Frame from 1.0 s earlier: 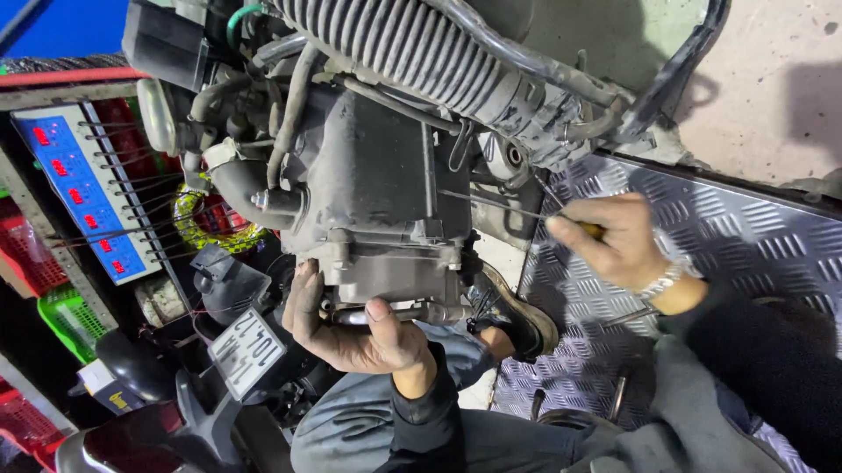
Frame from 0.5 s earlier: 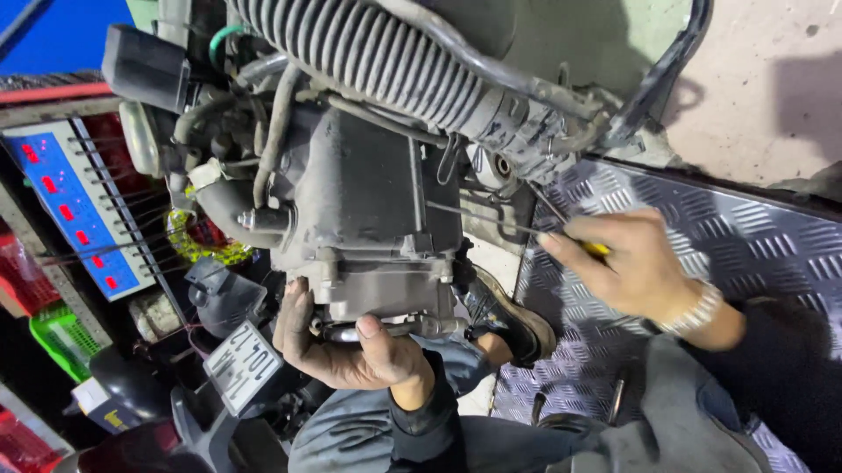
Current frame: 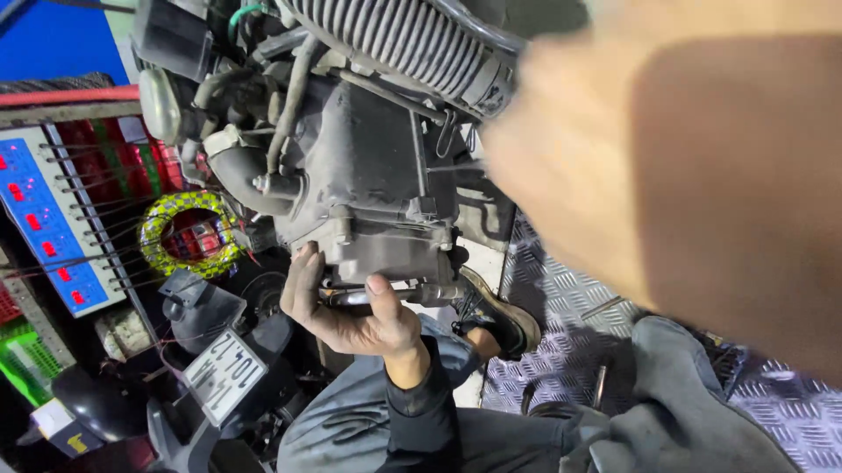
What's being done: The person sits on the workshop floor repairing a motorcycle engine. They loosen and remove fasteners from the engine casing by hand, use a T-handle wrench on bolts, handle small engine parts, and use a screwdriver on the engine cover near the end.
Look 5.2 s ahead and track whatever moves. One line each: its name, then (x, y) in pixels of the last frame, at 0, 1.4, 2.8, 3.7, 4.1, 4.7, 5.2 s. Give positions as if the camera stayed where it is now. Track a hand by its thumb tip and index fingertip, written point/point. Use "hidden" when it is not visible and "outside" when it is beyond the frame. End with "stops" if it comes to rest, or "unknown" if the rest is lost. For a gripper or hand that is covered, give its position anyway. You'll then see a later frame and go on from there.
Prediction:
yellow-handled screwdriver: (471, 167) (526, 216) (509, 247) (504, 251) stops
left hand: (370, 277)/(311, 262) (400, 242)/(374, 221) (386, 168)/(391, 156) (407, 157)/(403, 126) (384, 198)/(386, 157) (397, 263)/(385, 252) (393, 250)/(394, 237)
right hand: (610, 241)/(633, 223) (552, 242)/(580, 247) (523, 270)/(525, 259) (518, 274)/(518, 270) (517, 279)/(518, 267) (525, 277)/(522, 265) (529, 273)/(525, 262)

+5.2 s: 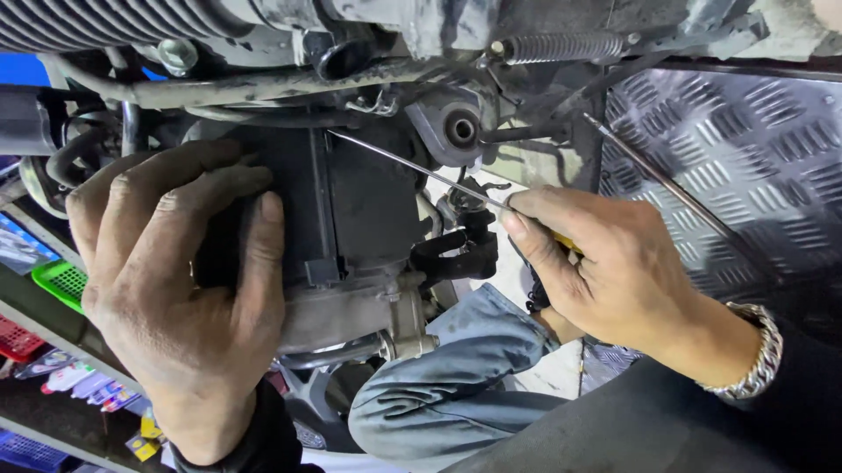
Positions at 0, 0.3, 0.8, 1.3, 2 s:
yellow-handled screwdriver: (474, 194) (483, 188) (472, 185) (441, 194) (456, 217)
left hand: (263, 207)/(253, 190) (260, 218)/(241, 204) (233, 243)/(202, 234) (189, 266)/(166, 261) (313, 328)/(262, 316)
right hand: (507, 223)/(511, 201) (518, 220)/(525, 199) (515, 221)/(515, 190) (486, 227)/(491, 203) (503, 238)/(492, 222)

